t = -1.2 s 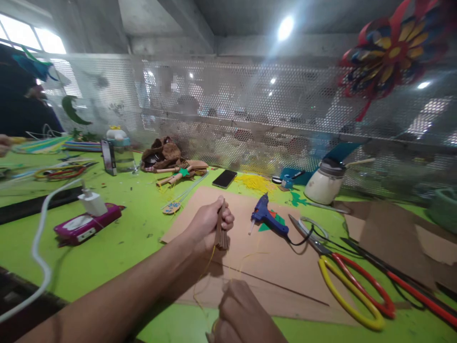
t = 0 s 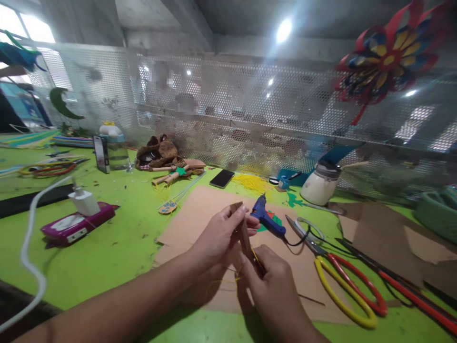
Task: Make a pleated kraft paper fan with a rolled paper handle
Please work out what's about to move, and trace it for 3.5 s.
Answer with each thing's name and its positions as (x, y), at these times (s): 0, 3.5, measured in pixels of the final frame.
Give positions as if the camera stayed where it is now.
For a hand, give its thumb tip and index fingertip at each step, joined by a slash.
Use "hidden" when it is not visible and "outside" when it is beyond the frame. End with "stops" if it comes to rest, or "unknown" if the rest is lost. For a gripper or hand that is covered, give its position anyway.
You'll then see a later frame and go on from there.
pleated kraft paper strip: (246, 238) (226, 224)
thin yellow string: (232, 276) (244, 262)
left hand: (247, 207)/(248, 214) (245, 208)/(236, 187)
right hand: (244, 256)/(247, 273) (361, 223)/(357, 228)

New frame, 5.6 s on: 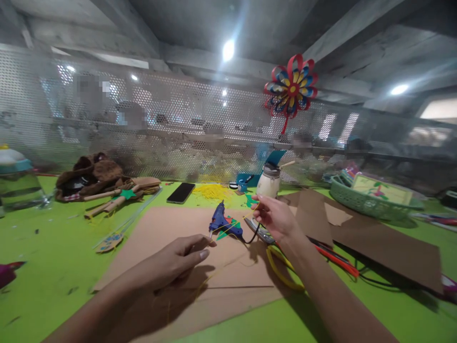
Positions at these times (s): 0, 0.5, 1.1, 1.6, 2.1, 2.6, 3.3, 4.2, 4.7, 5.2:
pleated kraft paper strip: (187, 259) (188, 261) (197, 269) (202, 274) (204, 265) (197, 272) (201, 268) (210, 265) (220, 262) (219, 251)
thin yellow string: (225, 233) (228, 230) (237, 249) (241, 254) (217, 272) (221, 246) (186, 314) (236, 244) (243, 248) (180, 320)
left hand: (214, 250)/(216, 249) (214, 250)/(217, 252) (218, 262)/(221, 274) (221, 268)/(227, 269) (218, 270)/(216, 278) (215, 269)/(218, 266) (217, 254)/(220, 248) (227, 268)/(216, 282) (232, 267)/(227, 282) (236, 255)/(220, 276)
right hand: (255, 195)/(254, 198) (259, 195)/(256, 198) (265, 199)/(263, 193) (270, 199)/(268, 203) (221, 276)/(208, 255) (225, 245)/(231, 253) (218, 244)/(225, 250) (251, 232)/(254, 248) (261, 211)/(273, 229) (259, 193)/(271, 205)

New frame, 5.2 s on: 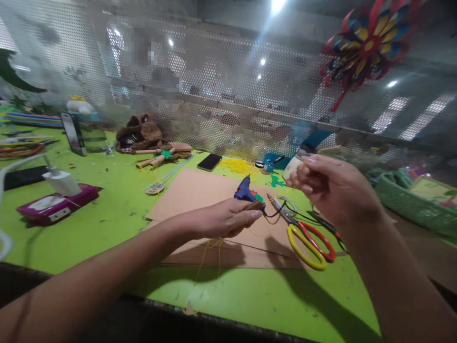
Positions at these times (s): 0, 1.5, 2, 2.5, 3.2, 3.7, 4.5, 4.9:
pleated kraft paper strip: (248, 208) (234, 205) (229, 206) (203, 187) (191, 178) (197, 183) (227, 184) (235, 198)
thin yellow string: (213, 248) (280, 181) (287, 179) (239, 163) (210, 212) (230, 195) (236, 201) (235, 189)
left hand: (265, 214)/(246, 227) (248, 211)/(232, 225) (246, 211)/(230, 224) (213, 170)/(210, 179) (188, 164)/(188, 165) (196, 171)/(194, 172) (197, 170)/(205, 177) (236, 191)/(237, 186)
right hand: (301, 160)/(313, 174) (328, 141)/(342, 146) (346, 130)/(358, 139) unknown

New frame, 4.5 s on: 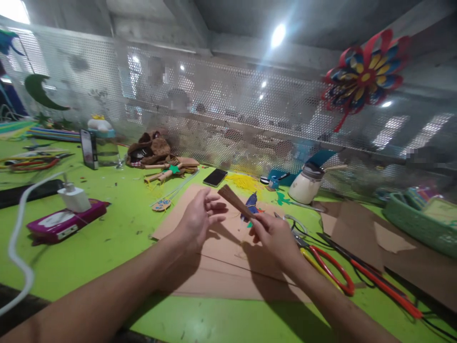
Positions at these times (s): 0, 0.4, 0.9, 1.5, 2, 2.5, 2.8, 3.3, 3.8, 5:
pleated kraft paper strip: (237, 203) (247, 219) (212, 187) (227, 237) (228, 239) (231, 230) (229, 233) (228, 233) (229, 232) (231, 231)
thin yellow string: (246, 221) (247, 209) (217, 230) (255, 257) (253, 257) (253, 244) (253, 243) (235, 243) (252, 238) (255, 235)
left hand: (208, 188)/(216, 195) (248, 213)/(249, 207) (209, 189)/(212, 191) (227, 235)/(225, 242) (235, 240)/(226, 248) (236, 233)/(236, 236) (233, 239)/(233, 243) (232, 234)/(233, 238) (235, 234)/(232, 242) (237, 230)/(234, 240)
right hand: (252, 220)/(247, 226) (254, 227)/(249, 230) (235, 247)/(229, 246) (284, 254)/(284, 269) (305, 236)/(299, 232) (268, 238)/(266, 246) (287, 235)/(283, 234) (242, 261)/(244, 275) (289, 216)/(299, 238) (286, 208)/(284, 213)

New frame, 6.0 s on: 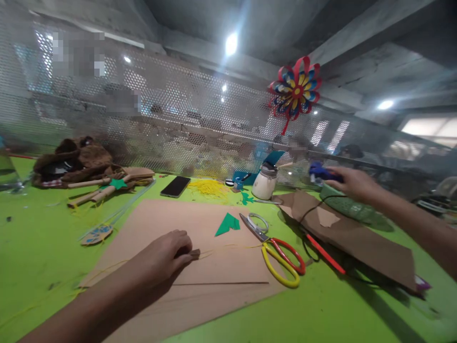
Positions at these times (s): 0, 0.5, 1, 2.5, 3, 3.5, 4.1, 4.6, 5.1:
pleated kraft paper strip: (191, 254) (192, 255) (193, 260) (192, 255) (191, 260) (191, 250) (191, 236) (193, 233) (188, 233)
blue hot glue gun: (321, 173) (273, 203) (270, 213) (274, 219) stops
small kraft paper sheet: (304, 207) (304, 207) (304, 207) hidden (334, 167) (220, 291) (207, 301) (221, 274) (217, 280)
left hand: (197, 253)/(188, 259) (199, 252)/(188, 260) (200, 255)/(191, 264) (200, 250)/(188, 261) (198, 257)/(190, 264) (196, 252)/(194, 252) (193, 238)/(192, 241) (197, 234)/(194, 238) (192, 235)/(190, 242)
right hand: (320, 175)/(323, 171) (278, 206)/(279, 197) (275, 216)/(274, 210) unknown

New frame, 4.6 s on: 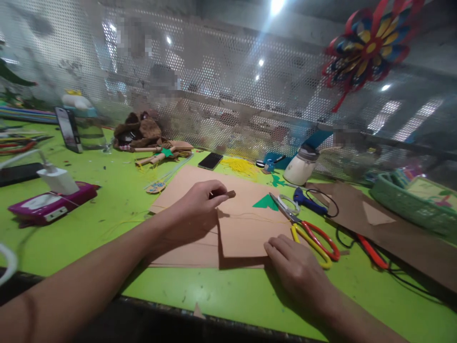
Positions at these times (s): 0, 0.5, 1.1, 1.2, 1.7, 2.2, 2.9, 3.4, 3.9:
pleated kraft paper strip: (226, 195) (222, 195) (224, 204) (224, 204) (225, 204) (228, 199) (229, 222) (227, 222) (225, 223)
thin yellow string: (246, 215) (243, 211) (243, 214) (244, 214) (247, 210) (238, 202) (262, 227) (254, 227) (254, 226)
small kraft paper sheet: (251, 231) (248, 234) (243, 239) (241, 238) (242, 234) (249, 238) stops
left hand: (230, 196)/(227, 200) (225, 197)/(223, 203) (227, 203)/(224, 208) (226, 203)/(223, 208) (226, 209)/(224, 212) (229, 206)/(228, 209) (232, 223)/(227, 231) (230, 224)/(223, 230) (227, 224)/(220, 227)

